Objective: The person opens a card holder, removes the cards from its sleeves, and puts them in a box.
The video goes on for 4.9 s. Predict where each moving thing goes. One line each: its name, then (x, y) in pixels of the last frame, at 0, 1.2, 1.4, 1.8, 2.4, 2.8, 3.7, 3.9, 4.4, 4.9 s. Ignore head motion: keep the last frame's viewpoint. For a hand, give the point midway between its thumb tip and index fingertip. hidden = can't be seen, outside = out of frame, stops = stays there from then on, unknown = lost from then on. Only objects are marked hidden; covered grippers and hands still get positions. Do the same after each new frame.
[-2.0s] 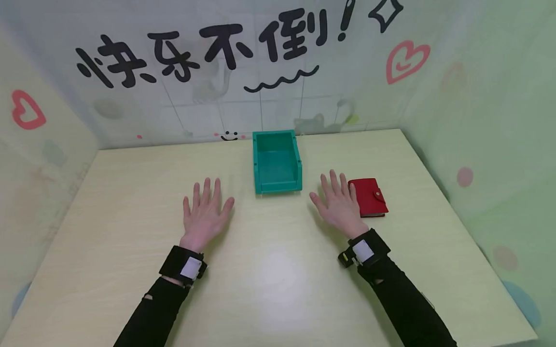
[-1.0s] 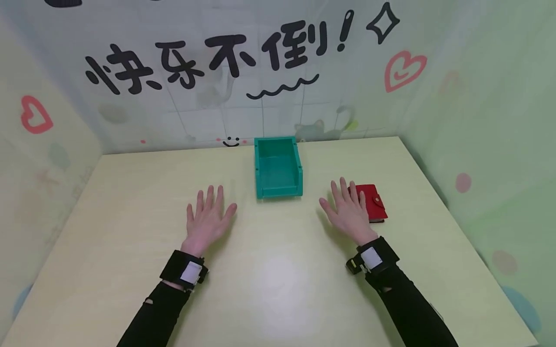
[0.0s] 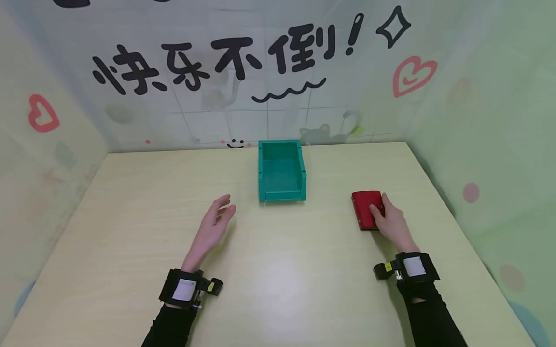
red card holder: (368, 210) (309, 229) (298, 233) (284, 239) stops
left hand: (230, 199) (262, 224) (268, 226) (275, 227) (277, 229) stops
right hand: (369, 199) (315, 228) (304, 232) (291, 240) (290, 240) (290, 239) (292, 240) (293, 239) (292, 240) (301, 236)

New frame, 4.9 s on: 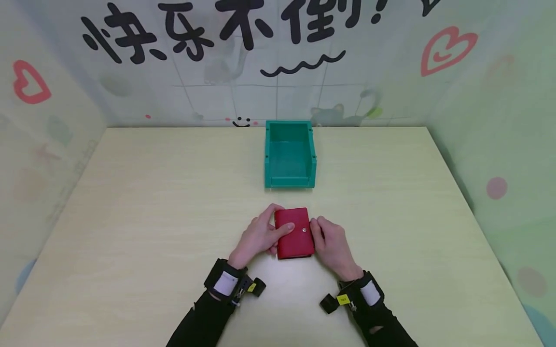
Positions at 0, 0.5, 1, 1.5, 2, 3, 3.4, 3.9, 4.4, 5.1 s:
left hand: (285, 219) (288, 217) (288, 214) (284, 214) (279, 214) (267, 217) (272, 224) (281, 223) stops
right hand: (308, 227) (308, 217) (306, 214) (306, 214) (300, 218) (299, 215) stops

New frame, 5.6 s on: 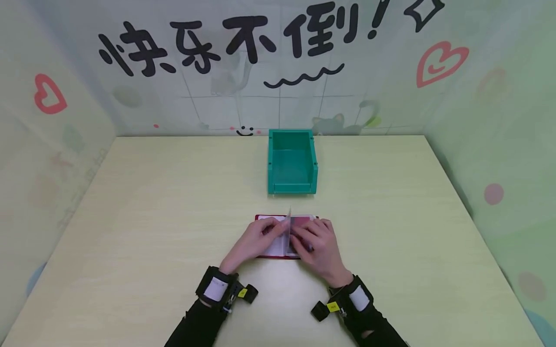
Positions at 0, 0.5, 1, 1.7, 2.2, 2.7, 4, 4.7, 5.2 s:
red VIP card: (288, 232) (274, 233) (271, 236) (269, 237) (270, 239) (270, 239) (277, 238) (291, 235) (297, 222)
left hand: (283, 227) (270, 229) (262, 237) stops
right hand: (288, 231) (284, 231) (281, 233) (277, 228) (277, 230) (277, 230) (282, 231) (294, 227) (300, 215)

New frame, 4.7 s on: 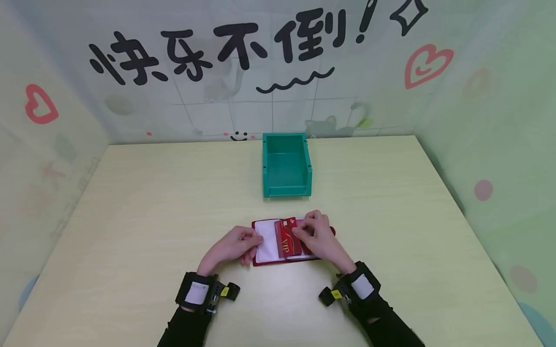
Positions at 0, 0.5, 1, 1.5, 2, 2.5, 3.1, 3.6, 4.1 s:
red VIP card: (288, 237) (294, 224) (296, 200) (291, 170) (285, 171) (282, 176) stops
right hand: (291, 229) (296, 217) (298, 192) (292, 158) (284, 161) (280, 170) (280, 176) (277, 169) (285, 213)

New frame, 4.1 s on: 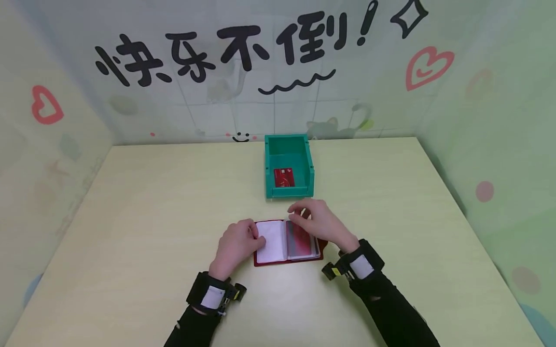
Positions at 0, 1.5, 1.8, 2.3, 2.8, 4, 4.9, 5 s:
red VIP card: (299, 239) (298, 238) (298, 238) (298, 237) (273, 238) stops
left hand: (258, 237) (285, 222) (285, 221) (283, 219) (271, 217) (261, 232) stops
right hand: (286, 213) (303, 215) (303, 215) (303, 214) (300, 218) (277, 224) (276, 228) (277, 230)

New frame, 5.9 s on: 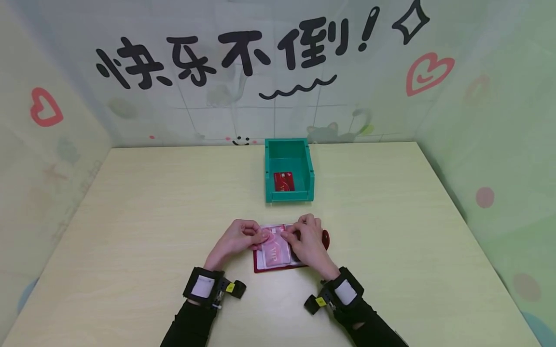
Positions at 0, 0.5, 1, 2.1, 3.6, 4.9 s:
red VIP card: (275, 247) (276, 246) (278, 245) (290, 243) (285, 173) (282, 182)
right hand: (281, 233) (281, 234) (283, 234) (292, 232) (284, 162) (281, 178)

